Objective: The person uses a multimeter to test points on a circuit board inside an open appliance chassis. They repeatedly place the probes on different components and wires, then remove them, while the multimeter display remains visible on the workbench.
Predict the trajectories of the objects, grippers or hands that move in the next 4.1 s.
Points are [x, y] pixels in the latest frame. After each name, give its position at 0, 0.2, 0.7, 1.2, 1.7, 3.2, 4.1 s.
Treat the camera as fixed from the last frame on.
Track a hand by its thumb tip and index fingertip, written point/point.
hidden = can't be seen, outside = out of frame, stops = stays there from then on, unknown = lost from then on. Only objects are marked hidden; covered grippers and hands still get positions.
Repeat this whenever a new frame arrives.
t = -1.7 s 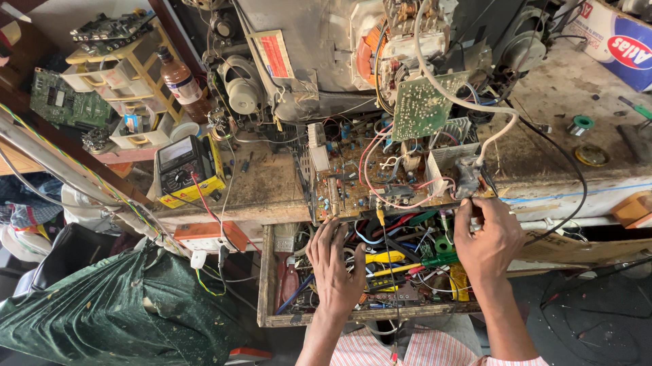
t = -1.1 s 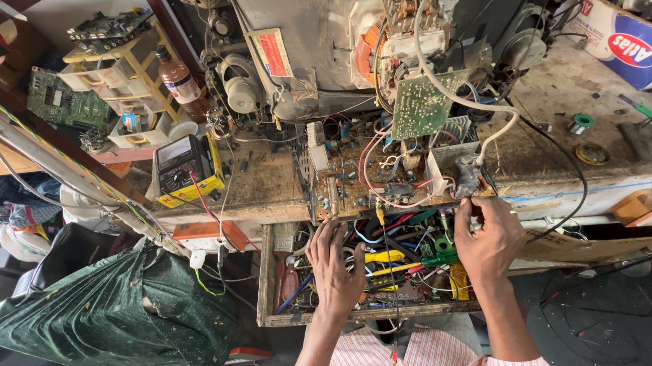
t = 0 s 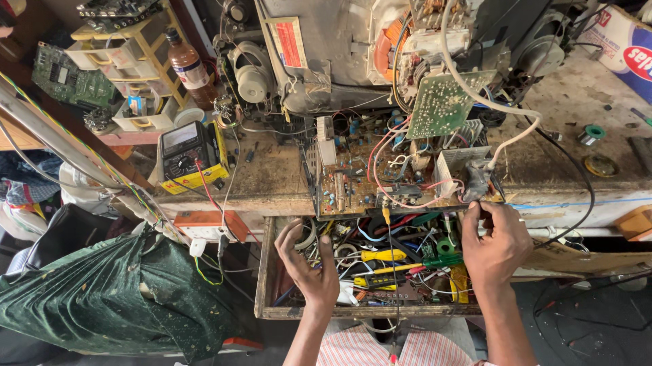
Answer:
left hand: [323, 236]/[300, 226] [331, 237]/[310, 225] [344, 238]/[324, 219] [345, 241]/[325, 221] [346, 239]/[327, 221] [343, 240]/[326, 221] [341, 240]/[324, 222]

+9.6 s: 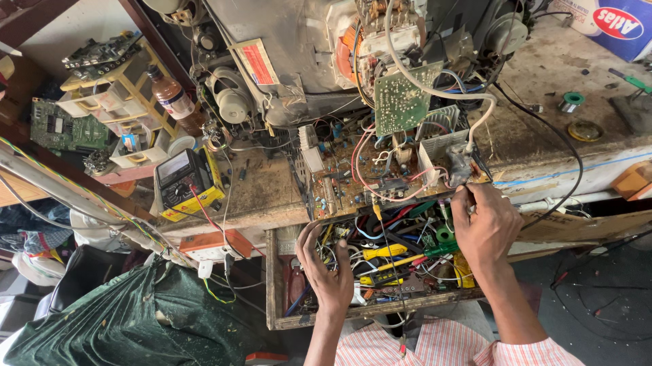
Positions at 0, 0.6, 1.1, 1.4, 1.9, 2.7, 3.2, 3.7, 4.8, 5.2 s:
right hand: [461, 189]/[466, 190] [464, 188]/[469, 197] [463, 189]/[468, 202] [460, 189]/[466, 202] [459, 190]/[464, 201] [458, 191]/[463, 196] [457, 192]/[462, 193] [456, 195]/[463, 190] [449, 197]/[457, 202] [439, 199]/[446, 199]

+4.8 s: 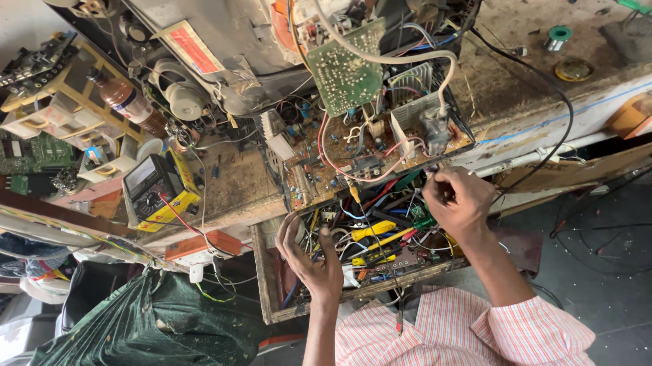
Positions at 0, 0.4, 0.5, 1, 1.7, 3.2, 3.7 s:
right hand: [430, 174]/[438, 179] [420, 177]/[426, 177] [419, 181]/[424, 173] [421, 178]/[424, 168] [444, 158]/[451, 158] [446, 166]/[455, 166] [444, 164]/[452, 163]

